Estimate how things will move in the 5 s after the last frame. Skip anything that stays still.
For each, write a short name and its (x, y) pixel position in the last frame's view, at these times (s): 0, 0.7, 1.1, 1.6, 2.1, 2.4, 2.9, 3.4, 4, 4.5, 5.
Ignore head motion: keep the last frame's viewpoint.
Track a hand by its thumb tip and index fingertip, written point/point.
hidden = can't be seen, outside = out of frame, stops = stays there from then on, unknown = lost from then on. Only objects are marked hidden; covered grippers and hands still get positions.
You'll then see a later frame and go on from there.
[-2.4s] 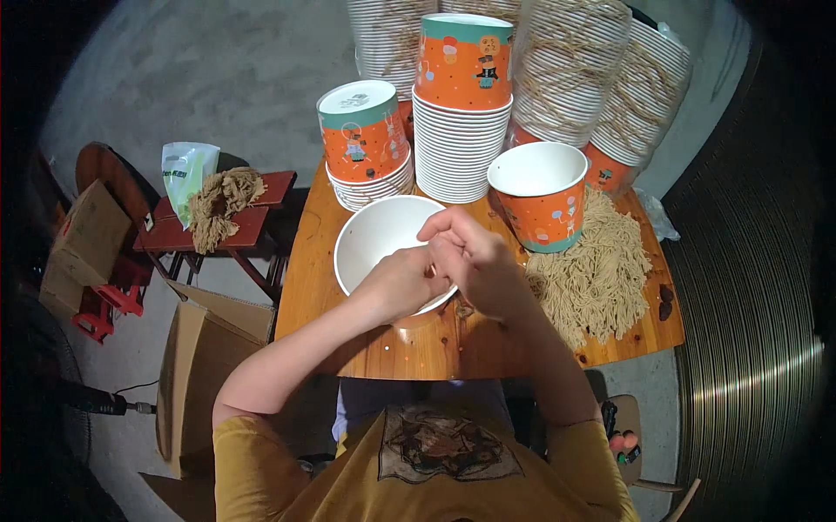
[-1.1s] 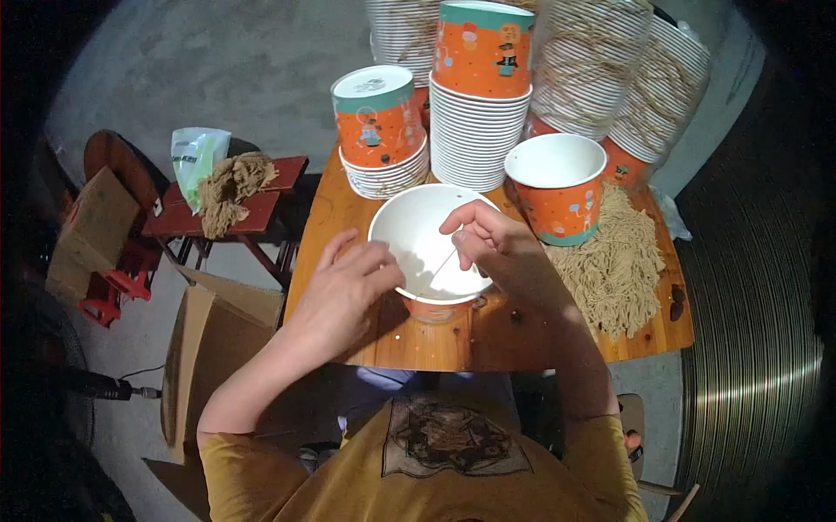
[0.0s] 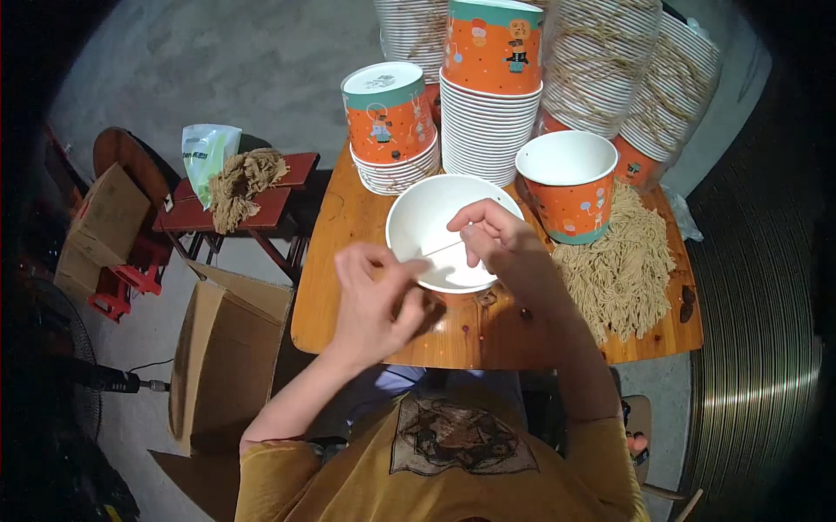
orange paper bucket with white inside: (451, 238) (389, 259) (414, 264) (411, 256) (413, 237) (413, 236) (429, 234) (420, 234) (379, 240) (377, 230) (376, 228)
piece of tan twine: (443, 248) (458, 178) (472, 212) (491, 159) (444, 218) (448, 216) (458, 215) (457, 216) (411, 232) (417, 222) (415, 219)
left hand: (410, 290)/(418, 272) (332, 233)/(336, 225) (360, 236)/(366, 218) (357, 218)/(352, 196) (357, 191)/(346, 183) (400, 273)/(399, 240) (387, 285)/(399, 273) (393, 296)/(407, 280) (423, 288)/(415, 272) (412, 278)/(413, 250) (414, 276)/(411, 244)
right hand: (467, 232)/(454, 230) (593, 176)/(574, 152) (602, 186)/(584, 177) (663, 114)/(644, 91) (504, 223)/(496, 225) (462, 274)/(464, 268) (452, 265)/(446, 255) (466, 267)/(459, 263) (463, 285)/(465, 277) (439, 273)/(446, 271) (431, 265)/(439, 263)

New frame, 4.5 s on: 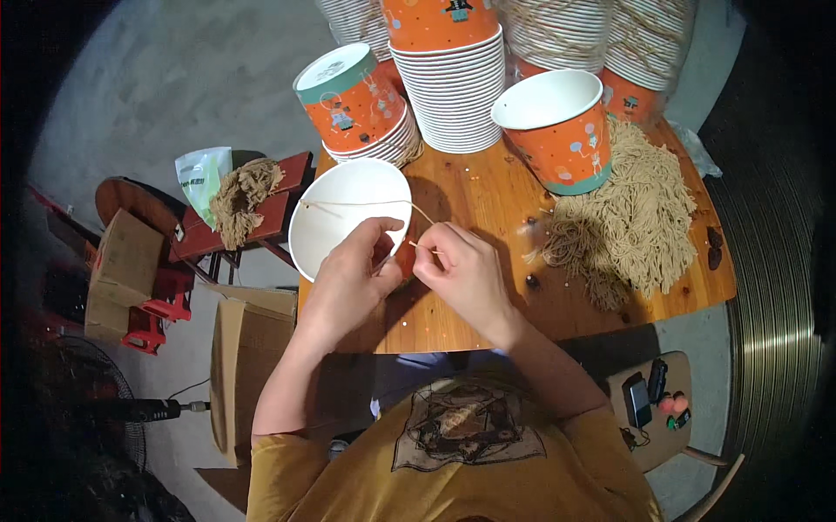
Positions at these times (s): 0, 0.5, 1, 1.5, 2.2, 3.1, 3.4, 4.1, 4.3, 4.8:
orange paper bucket with white inside: (350, 219) (349, 218) (348, 219) (350, 224) (359, 224) (362, 223) (367, 224) (369, 226) (367, 226) (363, 240)
piece of tan twine: (389, 202) (387, 200) (385, 201) (381, 203) (393, 211) (424, 220) (406, 236) (421, 217) (420, 219) (419, 250)
left hand: (395, 262)/(393, 232) (397, 260)/(390, 227) (391, 232)/(387, 234) (395, 195)/(397, 199) (419, 218)/(422, 217) (422, 212)/(429, 216) (429, 216)/(434, 216) (424, 223)/(429, 213) (420, 225)/(423, 211) (420, 260)/(420, 237)
right hand: (424, 252)/(430, 249) (414, 245)/(421, 242) (416, 249)/(427, 243) (424, 231)/(432, 223) (404, 210)/(406, 206) (441, 222)/(443, 213) (418, 244)/(433, 236) (432, 213)/(424, 208) (439, 219)/(429, 212) (442, 261)/(442, 243)

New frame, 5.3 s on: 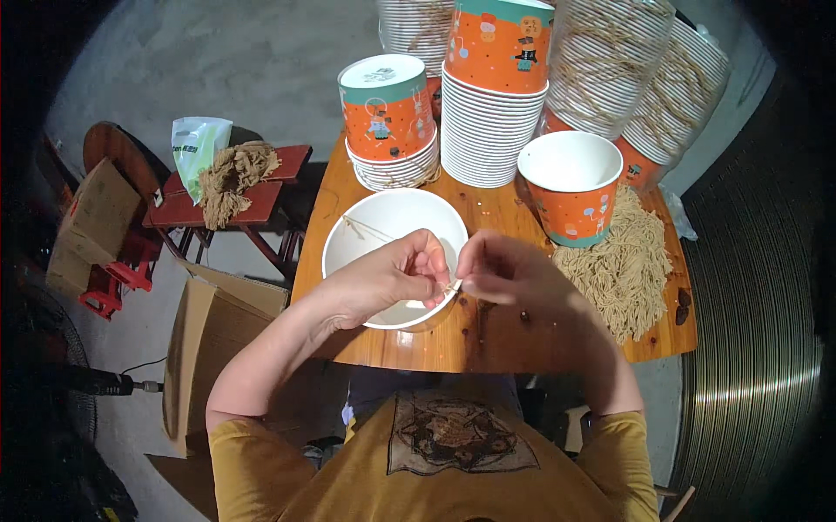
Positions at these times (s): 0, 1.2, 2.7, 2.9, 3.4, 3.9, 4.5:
orange paper bucket with white inside: (395, 257) (390, 234) stops
piece of tan twine: (447, 284) (442, 241) (439, 240) (438, 244) (437, 241) (443, 250) (441, 248)
left hand: (441, 296)/(443, 273) (428, 254)/(437, 223) (432, 254)/(429, 229) stops
right hand: (466, 289)/(465, 273) (446, 256)/(453, 250) (447, 254)/(454, 248) (447, 252)/(451, 242) (453, 255)/(452, 247) stops

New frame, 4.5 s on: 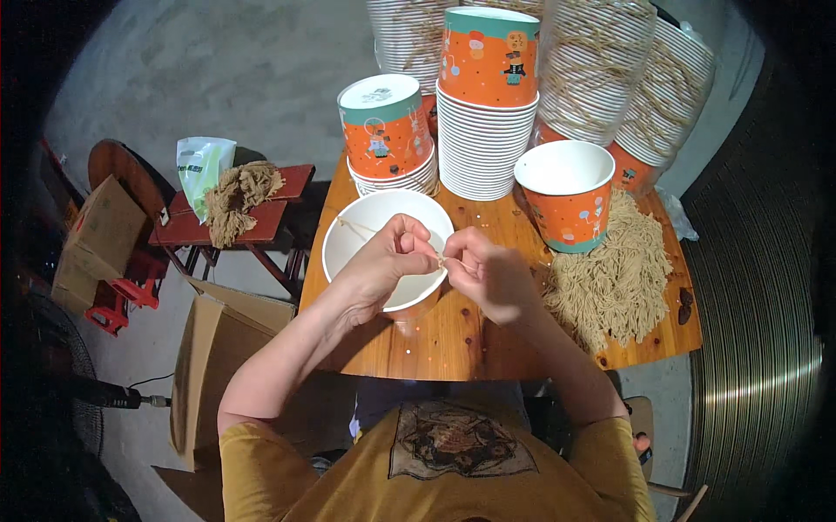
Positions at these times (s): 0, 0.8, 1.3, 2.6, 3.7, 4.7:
orange paper bucket with white inside: (388, 249) (389, 248) (389, 249) (389, 249) (381, 247) (351, 317)
piece of tan twine: (440, 260) (444, 261) (444, 262) (440, 260) (417, 233) (385, 242)
left hand: (434, 265)/(424, 238) (439, 264)/(429, 240) (437, 266)/(428, 240) (435, 271)/(430, 265) (415, 309)/(398, 293) (346, 242)/(349, 248)
right hand: (449, 265)/(455, 257) (453, 258)/(446, 256) (451, 255)/(449, 253) (452, 256)/(452, 255) (459, 253)/(452, 247) (420, 254)/(406, 245)

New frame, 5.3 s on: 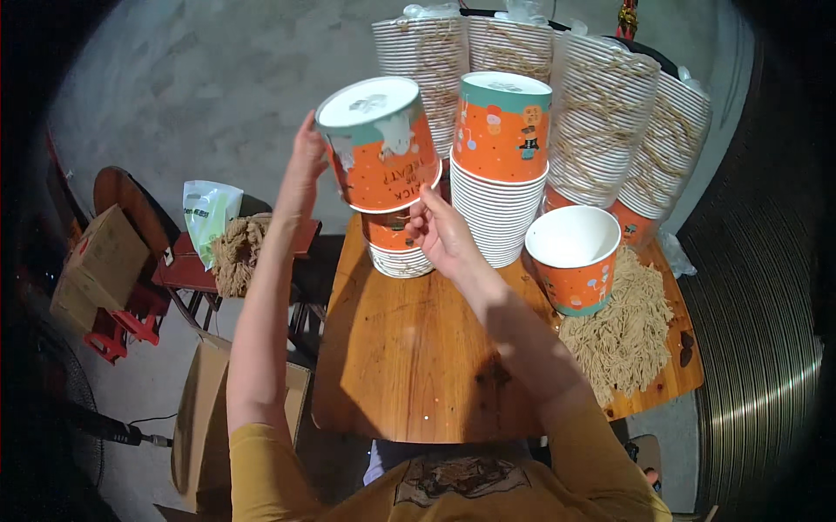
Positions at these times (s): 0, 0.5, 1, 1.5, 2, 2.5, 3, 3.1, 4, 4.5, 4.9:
orange paper bucket with white inside: (380, 146) (400, 189) stops
orange paper bucket with white inside: (573, 258) (573, 258) (575, 251) (489, 315) (440, 309) stops
piece of tan twine: hidden hidden hidden hidden (558, 346) (554, 365) (517, 370) (509, 369) (537, 362) (540, 385) (527, 383)
left hand: (314, 130)/(316, 117) (394, 189)/(354, 151) (400, 264)/(402, 234) (449, 346)/(454, 335) (440, 371)/(451, 354) (461, 415)/(476, 396) (385, 402)/(386, 400) (385, 395)/(386, 392) (445, 437)/(445, 400) (408, 457)/(415, 432) (426, 431)/(420, 422)
right hand: (430, 186)/(422, 199) (444, 261)/(437, 258) (566, 285)/(566, 272) (559, 318)/(558, 304) (560, 369)/(565, 363) (479, 406)/(482, 396) (414, 412)/(422, 405) (433, 403)/(439, 395) (478, 425)/(473, 419) (418, 453)/(423, 465) (441, 426)/(438, 433)

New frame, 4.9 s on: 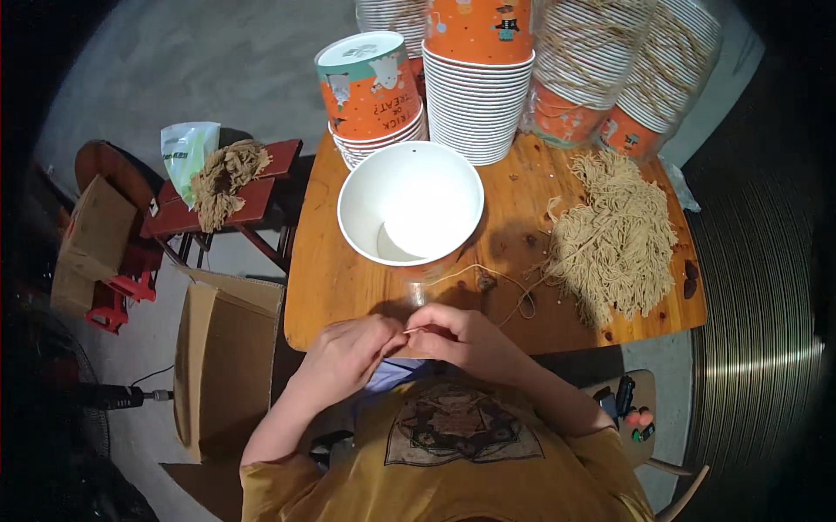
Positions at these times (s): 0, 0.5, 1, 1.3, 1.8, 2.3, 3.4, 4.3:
orange paper bucket with white inside: (411, 209) (411, 209) (405, 209) (392, 209) (393, 213) (398, 220) (407, 219) (416, 220)
piece of tan twine: (512, 290) (507, 282) (526, 274) (535, 284) (531, 287) (538, 279) (505, 274) (508, 272)
left hand: (397, 345)/(389, 335) (396, 322)/(388, 310) (395, 263)/(398, 247) (403, 244)/(416, 217) (410, 254)/(430, 215) (444, 250)/(443, 248) (470, 233)/(467, 233) (487, 233)/(493, 240)
right hand: (413, 339)/(410, 348) (415, 316)/(415, 314) (446, 273)/(452, 273) (448, 252)/(455, 250) (436, 250)/(446, 241) (454, 257)/(465, 254) (473, 208)/(472, 211) (497, 204)/(495, 206)

